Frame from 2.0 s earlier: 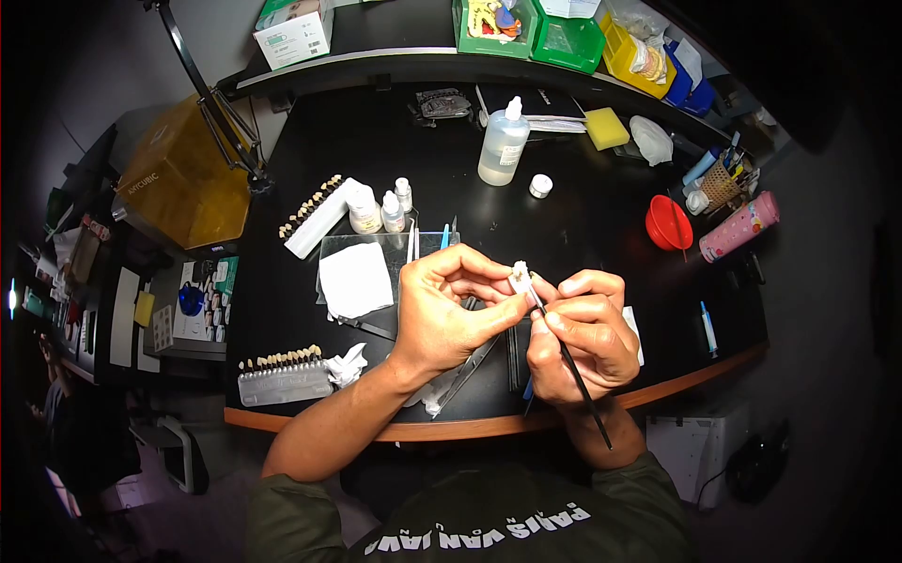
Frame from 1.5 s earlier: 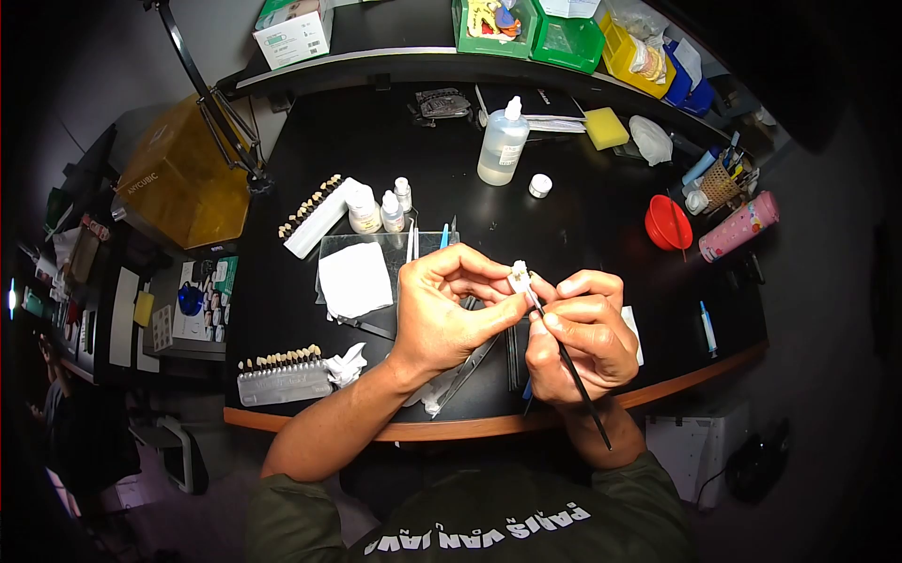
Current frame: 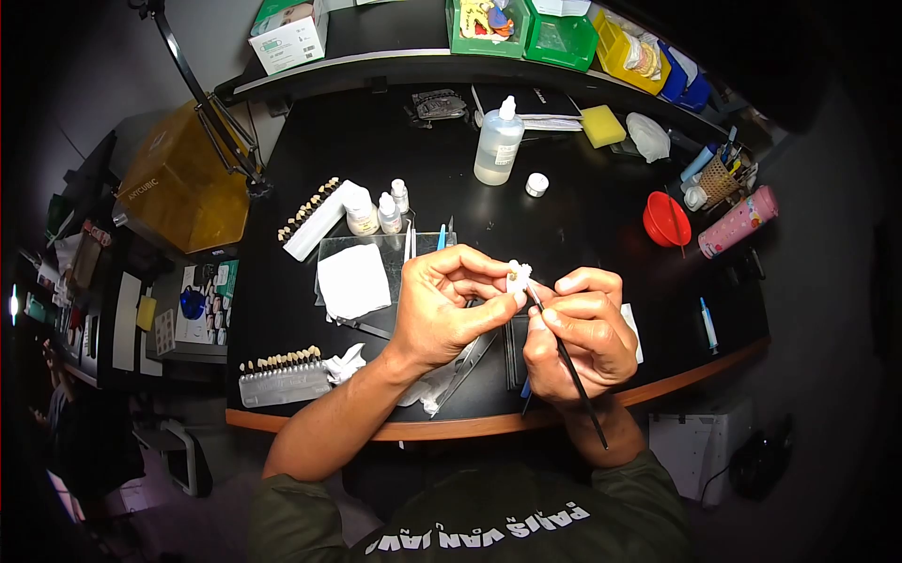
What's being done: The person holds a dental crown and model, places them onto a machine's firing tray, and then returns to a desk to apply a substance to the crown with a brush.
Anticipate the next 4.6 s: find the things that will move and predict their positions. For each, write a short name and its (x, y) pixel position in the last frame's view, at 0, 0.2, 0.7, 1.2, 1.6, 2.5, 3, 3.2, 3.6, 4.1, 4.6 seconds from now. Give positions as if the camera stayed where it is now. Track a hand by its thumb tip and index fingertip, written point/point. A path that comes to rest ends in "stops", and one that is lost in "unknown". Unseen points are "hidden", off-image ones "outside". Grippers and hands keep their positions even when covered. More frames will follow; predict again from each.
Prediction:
thin black brush: (568, 363) (568, 363) (570, 352) (571, 351) (571, 352) (588, 355) (567, 357) stops

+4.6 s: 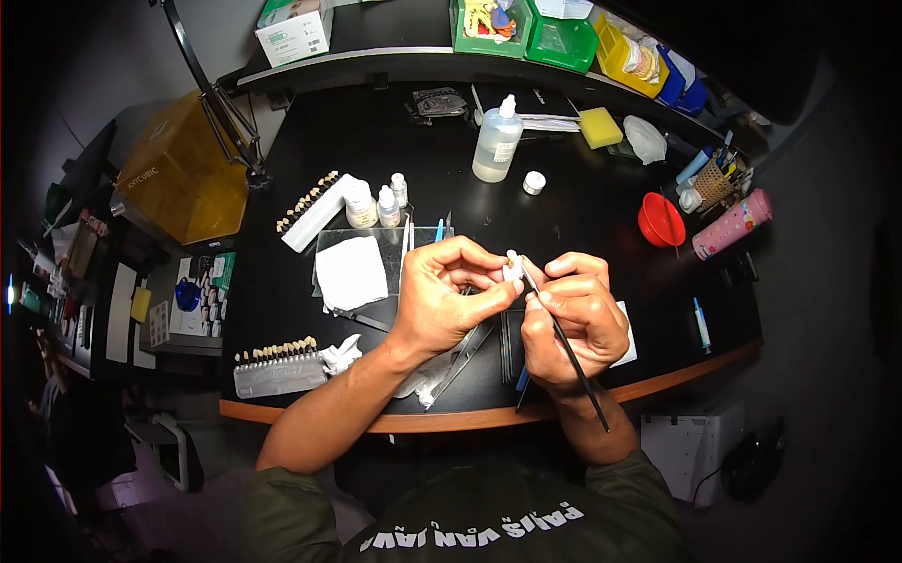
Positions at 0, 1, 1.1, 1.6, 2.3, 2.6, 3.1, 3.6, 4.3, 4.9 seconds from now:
thin black brush: (565, 343) (565, 343) (565, 343) (564, 344) (644, 316) (623, 340) (616, 302) stops
tooth shade tab: hidden hidden hidden hidden (573, 351) (573, 351) (573, 351) (562, 319) (539, 261) (525, 258)
right hand: (536, 298)/(548, 305) (535, 297)/(547, 304) (536, 299)/(547, 304) (534, 302)/(546, 306) (624, 271)/(633, 268) (625, 315)/(620, 305) (610, 339)/(609, 326) (570, 349)/(572, 344) (548, 267)/(542, 240) (538, 257)/(539, 233)

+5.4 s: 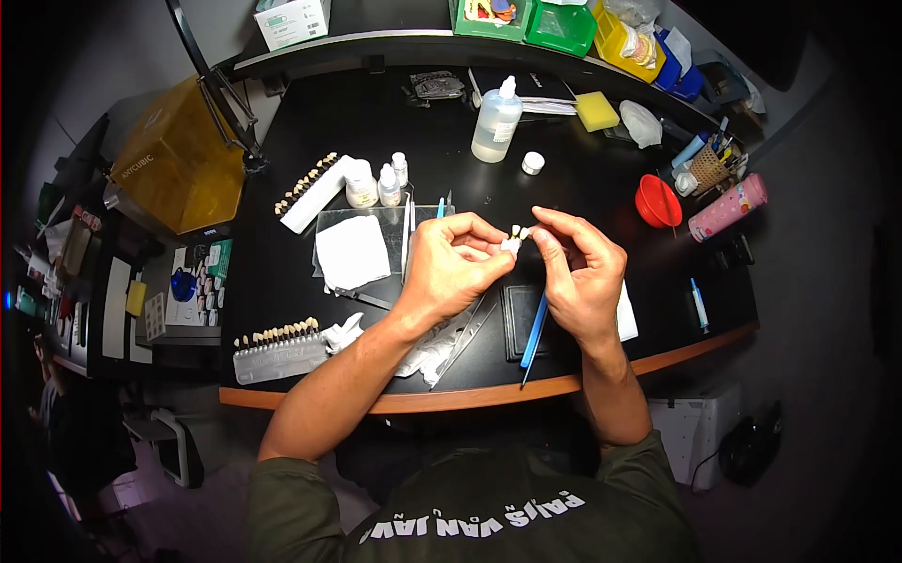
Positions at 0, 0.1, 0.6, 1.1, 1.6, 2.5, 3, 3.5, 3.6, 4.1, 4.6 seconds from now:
tooth shade tab: (526, 234) (525, 233) (526, 232) (526, 232) (601, 248) (591, 307) stops
tooth shade tab: (575, 327) (575, 327) (575, 327) (575, 327) (575, 327) (575, 327) (576, 316) (581, 291) (579, 279) (568, 250) (568, 250)
right hand: (539, 231)/(538, 211) (539, 231)/(538, 211) (539, 231)/(537, 212) (539, 230)/(537, 212) (608, 252)/(608, 234) (594, 308)/(596, 296) (584, 320)/(586, 311) (585, 290)/(582, 291) (583, 278)/(577, 279) (575, 249)/(568, 241) (574, 251)/(570, 245)

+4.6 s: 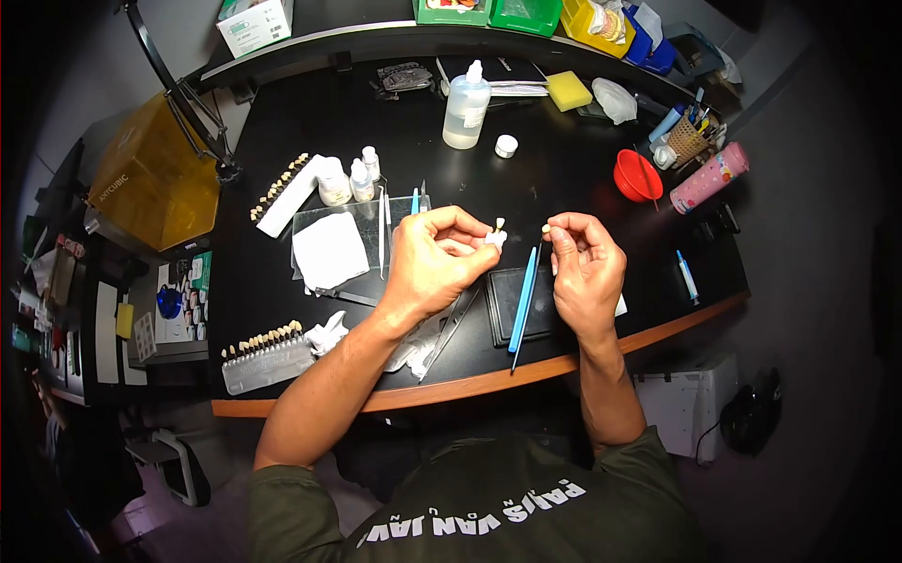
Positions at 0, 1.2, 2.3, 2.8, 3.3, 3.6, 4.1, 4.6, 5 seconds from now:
tooth shade tab: (573, 289) (573, 289) (573, 289) (569, 283) (522, 233) (512, 226) (509, 224) (512, 225) (512, 214)
tooth shade tab: (547, 229) (511, 227) (551, 297) stops
right hand: (552, 229)/(548, 223) (522, 221)/(529, 213) (581, 300)/(585, 292) (575, 281)/(580, 275) (532, 234)/(525, 221) (524, 225)/(521, 220) (521, 223)/(518, 218) (523, 224)/(521, 218) (526, 213)/(522, 206)

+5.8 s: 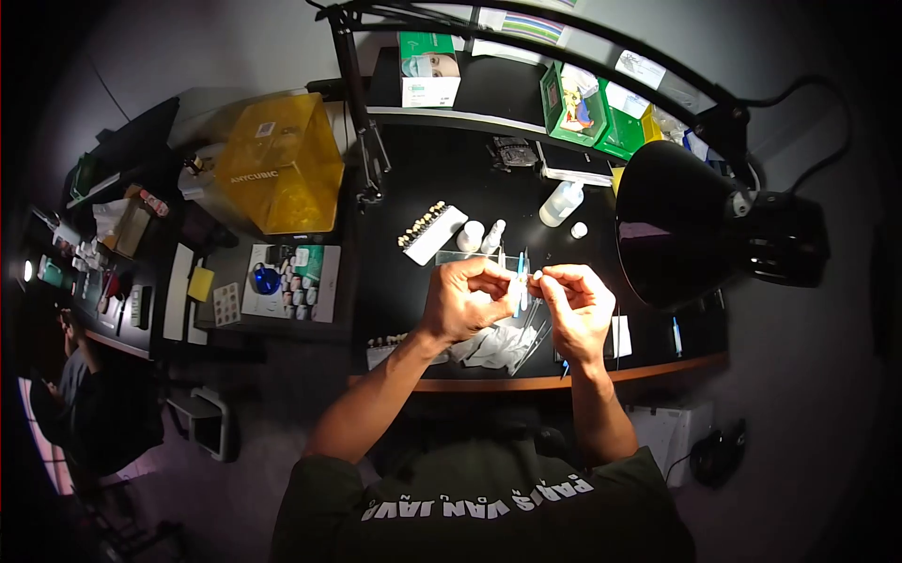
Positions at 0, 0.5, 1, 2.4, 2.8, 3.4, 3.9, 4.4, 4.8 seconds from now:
dental crown on white holder: (517, 287) (368, 296) (188, 271) (84, 301) (80, 305) (74, 314) (82, 319) stops
tooth shade tab: (538, 276) (389, 291) (188, 256) (81, 287) (80, 293) stops
left hand: (516, 297)/(513, 282) (368, 305)/(364, 296) (184, 276)/(188, 270) (83, 303)/(84, 299) (81, 310)/(81, 305) (76, 318)/(75, 313) (82, 323)/(81, 317) stops
right hand: (544, 280)/(545, 272) (401, 292)/(402, 282) (190, 253)/(190, 249) (80, 283)/(83, 282) (79, 291)/(81, 290) (81, 294)/(82, 292) stops

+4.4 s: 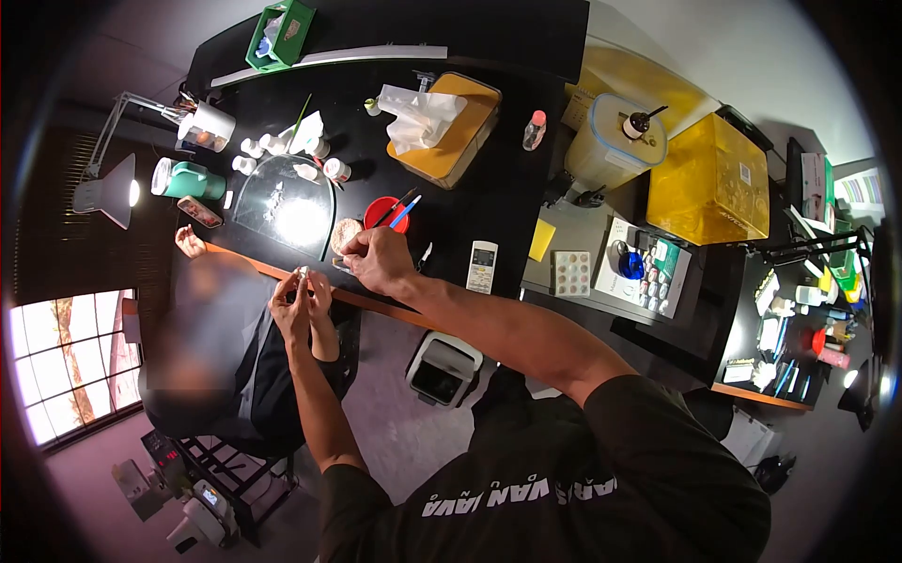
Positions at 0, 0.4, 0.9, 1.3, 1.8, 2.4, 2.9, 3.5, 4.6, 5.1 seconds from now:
tooth shade tab: (340, 256) (341, 253) (343, 250) (341, 250) (348, 242) (364, 243) (340, 233) (334, 237) (353, 264) (361, 260)
left hand: (304, 279)/(299, 270) (305, 277)/(300, 270) (305, 274)/(300, 269) (305, 271)/(296, 261) (336, 263)/(340, 252) (338, 246)/(345, 240) (329, 238)/(332, 231) (330, 239)/(333, 234) (351, 260)/(357, 261) (359, 255)/(364, 255)
right hand: (343, 260)/(346, 253) (346, 255)/(346, 247) (347, 254)/(348, 251) (347, 252)/(349, 249) (356, 242)/(358, 242) (419, 255)/(422, 243) (642, 314)/(634, 304) (668, 356)/(659, 351) (680, 374)/(672, 369) (661, 407)/(657, 405)

